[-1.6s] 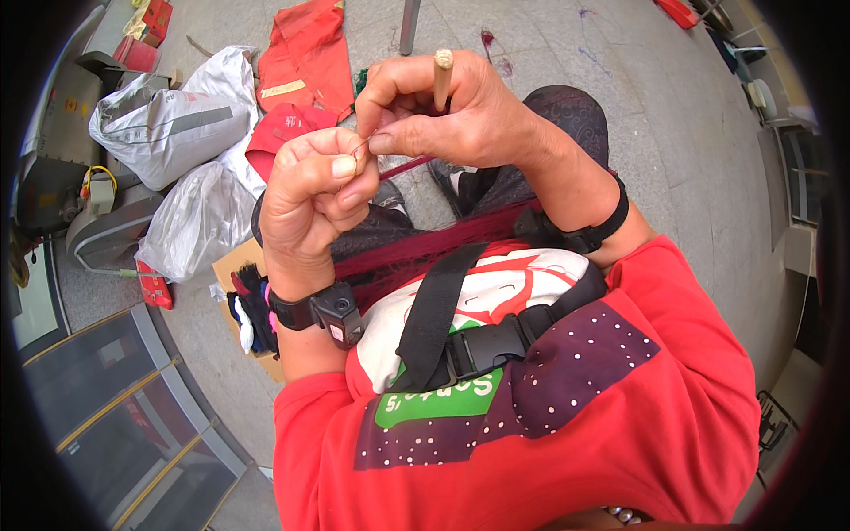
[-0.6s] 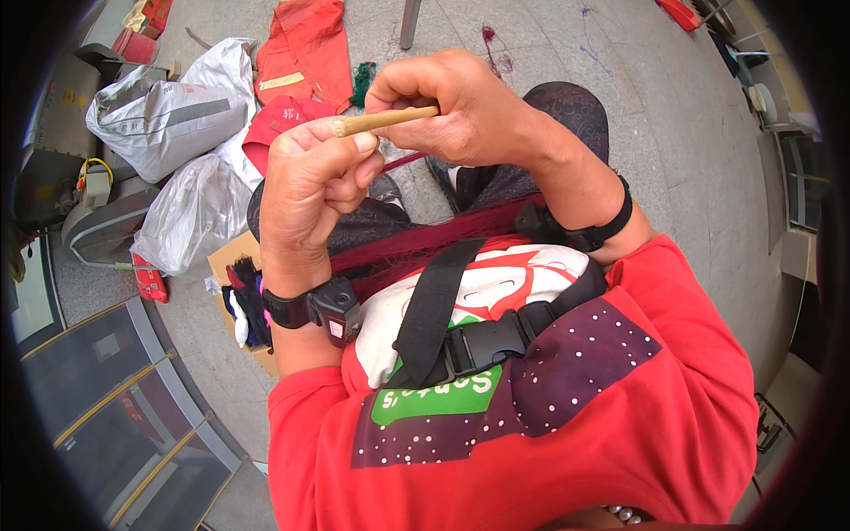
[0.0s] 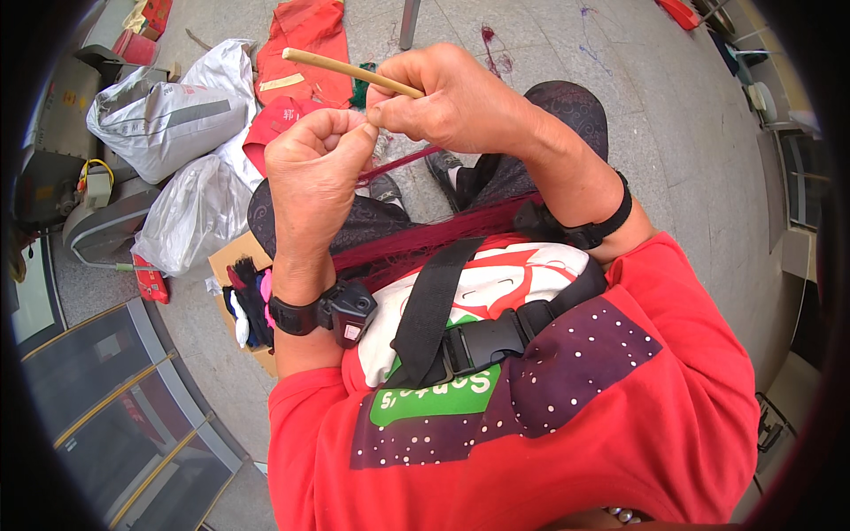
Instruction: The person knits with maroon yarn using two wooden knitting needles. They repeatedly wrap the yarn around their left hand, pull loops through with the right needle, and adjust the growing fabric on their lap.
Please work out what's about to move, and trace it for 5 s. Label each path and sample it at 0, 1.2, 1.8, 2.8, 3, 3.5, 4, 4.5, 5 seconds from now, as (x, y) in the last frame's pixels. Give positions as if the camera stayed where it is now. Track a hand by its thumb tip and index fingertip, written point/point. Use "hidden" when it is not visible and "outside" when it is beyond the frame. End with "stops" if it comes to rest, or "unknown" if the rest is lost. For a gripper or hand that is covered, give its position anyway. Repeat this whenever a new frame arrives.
wooden stick wound with maroon yarn: (405, 90) (398, 78) (399, 96) (418, 69) (418, 70) (418, 68) (417, 74) stops
left hand: (372, 121)/(370, 121) (328, 118)/(331, 111) (346, 123)/(346, 122) (341, 121)/(347, 115) (344, 122)/(349, 113) (357, 134)/(368, 123) (362, 138)/(366, 123) stops
right hand: (373, 117)/(387, 119) (352, 112)/(338, 103) (376, 116)/(374, 111) (356, 103)/(357, 112) (357, 106)/(362, 114) (370, 118)/(378, 120) stops

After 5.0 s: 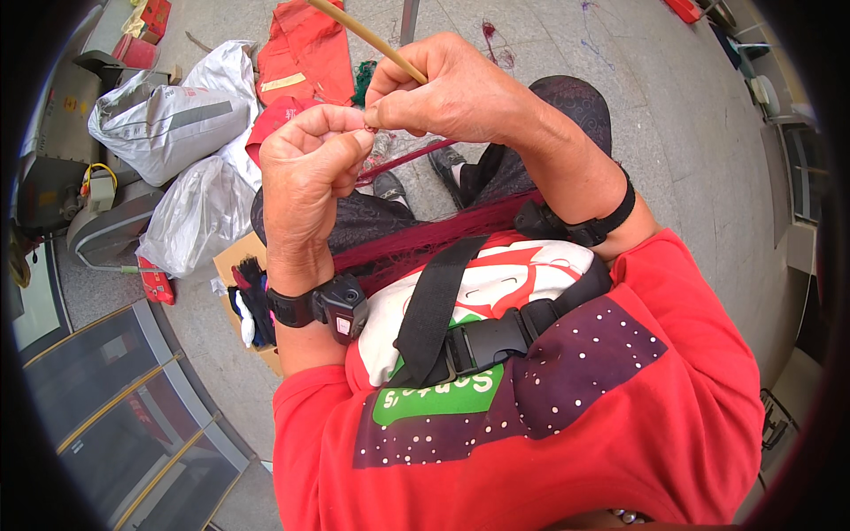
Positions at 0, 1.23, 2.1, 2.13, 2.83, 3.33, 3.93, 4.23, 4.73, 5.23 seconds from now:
wooden stick wound with maroon yarn: (416, 76) (428, 65) (453, 53) (453, 53) (446, 16) (404, 29) outside (470, 21) (499, 35) outside
maroon yarn skein: (422, 239) (424, 237) (432, 236) (432, 236) (428, 237) (424, 239) (440, 236) (467, 230) (469, 227) (477, 222)
left hand: (364, 134)/(362, 122) (362, 131)/(366, 128) (270, 148)/(274, 149) (267, 151)/(270, 151) (284, 164)/(285, 165) (302, 166)/(305, 166) (327, 148)/(334, 150) (288, 130)/(299, 131) (336, 108)/(348, 117) (396, 91)/(401, 103)
right hand: (368, 119)/(382, 121) (383, 107)/(417, 107) (451, 6)/(412, 34) (452, 6)/(415, 36) (435, 5)/outside (424, 43)/(400, 34) outside (485, 29)/(448, 21) (521, 20)/(495, 15) (549, 8)/(540, 1)

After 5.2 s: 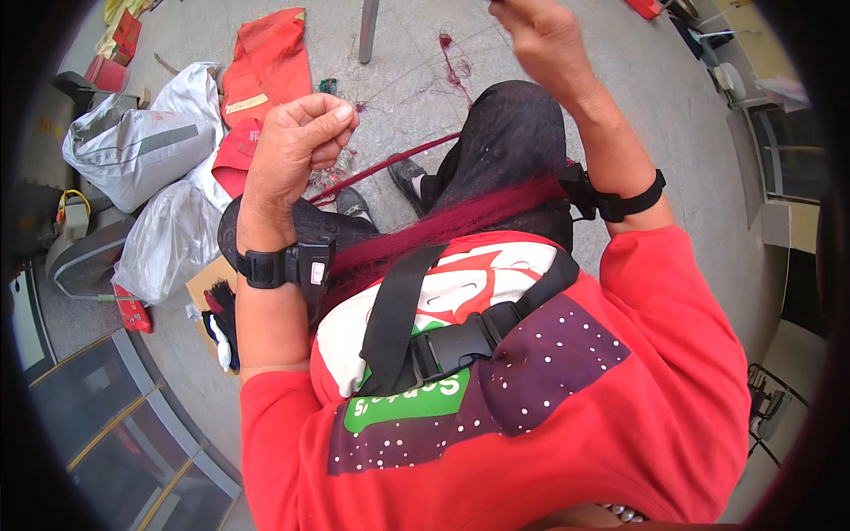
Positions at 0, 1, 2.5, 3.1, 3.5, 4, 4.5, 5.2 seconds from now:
wooden stick wound with maroon yarn: (497, 3) (622, 26) (409, 19) (433, 8) (401, 69) (399, 46) (411, 24) (420, 23)
maroon yarn skein: (432, 230) (431, 234) (413, 241) (413, 239) (402, 244) stops
left hand: (346, 108)/(352, 120) (228, 212)/(235, 218) (274, 128)/(284, 133) (284, 142)/(292, 151) (260, 143)/(270, 150) (269, 142)/(280, 149) (293, 153)/(301, 165) (283, 151)/(293, 161)
right hand: (493, 14)/(484, 9) (632, 25)/(631, 19) (422, 32)/(406, 20) (431, 12)/(419, 2) (412, 68)/(394, 64) (401, 58)/(393, 48) (418, 18)/(403, 10) (416, 28)/(404, 15)

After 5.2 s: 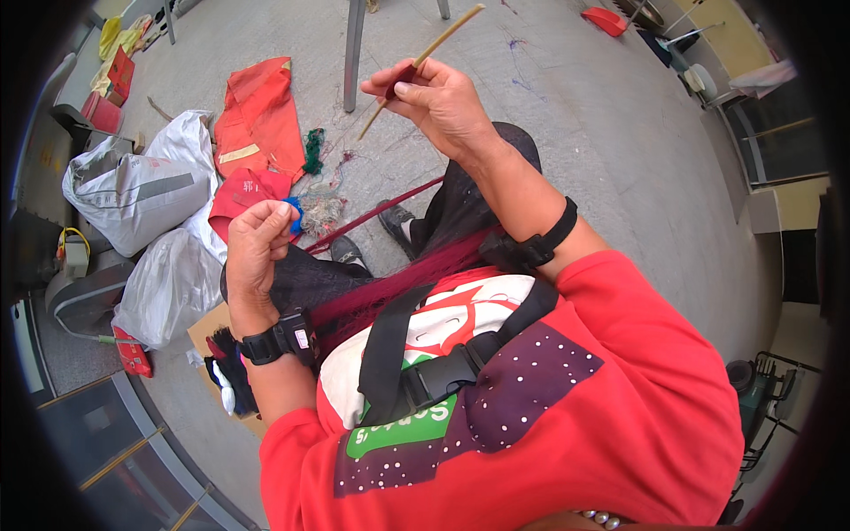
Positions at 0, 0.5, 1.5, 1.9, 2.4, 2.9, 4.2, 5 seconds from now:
wooden stick wound with maroon yarn: (401, 81) (375, 153) (398, 93) (381, 115) (396, 68) (386, 119) (371, 121) (364, 160)
left hand: (284, 205)/(292, 215) (261, 202)/(271, 208) (277, 214)/(285, 220) (269, 211)/(276, 220) (294, 207)/(300, 218) (275, 204)/(284, 212) (300, 193)/(301, 178) (345, 170)/(350, 153)
right hand: (398, 86)/(387, 74) (390, 146)/(372, 145) (391, 109)/(383, 96) (387, 127)/(377, 118) (402, 61)/(388, 56) (391, 130)/(377, 121) (372, 136)/(359, 127) (363, 160)/(351, 153)

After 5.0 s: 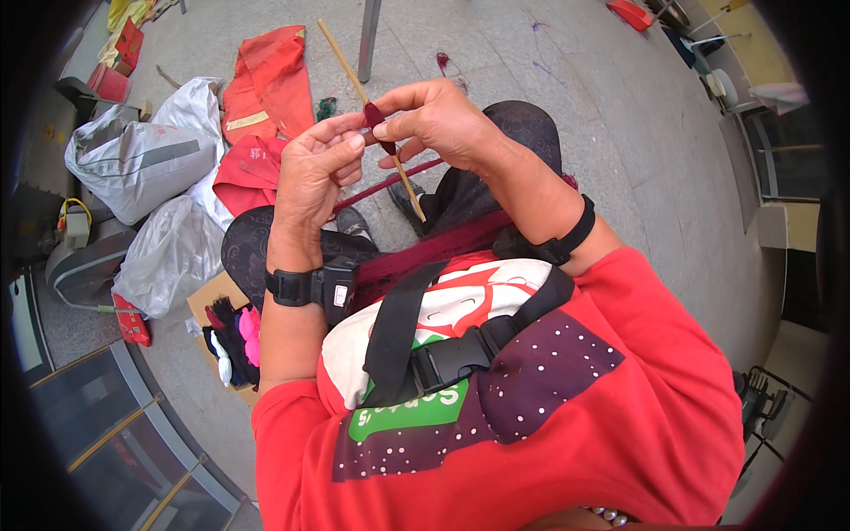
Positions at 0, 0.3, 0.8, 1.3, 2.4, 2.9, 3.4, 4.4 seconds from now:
wooden stick wound with maroon yarn: (379, 127) (378, 123) (390, 99) (378, 106) (389, 100) (389, 104) (402, 111) (406, 128)
maroon yarn skein: (425, 252) (427, 252) (438, 248) (434, 249) (434, 248) (436, 247) stops
left hand: (357, 137)/(364, 120) (358, 137)/(368, 127) (359, 151)/(362, 142) (376, 152)/(385, 147) (386, 151)/(394, 131) (389, 145)/(397, 132) (365, 160)/(367, 164) (358, 160)/(365, 158)
right hand: (378, 128)/(365, 120) (378, 121)/(366, 116) (389, 95)/(380, 95) (379, 102)/(370, 105) (398, 92)/(373, 91) (400, 89)/(365, 88) (390, 100)/(370, 102) (382, 149)/(383, 145)

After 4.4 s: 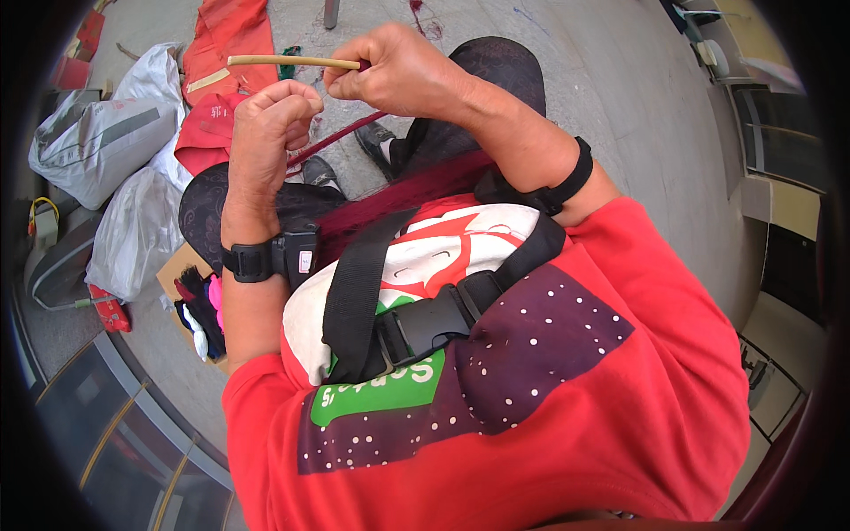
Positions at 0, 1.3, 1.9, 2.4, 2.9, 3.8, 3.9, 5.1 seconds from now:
wooden stick wound with maroon yarn: (361, 65) (583, 123) (559, 114) (611, 140) (670, 146) hidden hidden hidden
maroon yarn skein: (405, 195) (494, 155) (512, 160) (531, 162) (559, 158) (549, 154) (551, 154) (448, 170)
left hand: (307, 105)/(315, 102) (483, 139)/(466, 144) (503, 163)/(490, 161) (505, 167)/(496, 167) (505, 139)/(502, 140) (454, 165)/(447, 164) (448, 162)/(443, 161) (130, 76)/(147, 65)
right hand: (334, 90)/(335, 85) (562, 120)/(559, 120) (531, 99)/(541, 112) (596, 114)/(595, 123) (678, 86)/(674, 90) (746, 22)/(725, 10) unknown

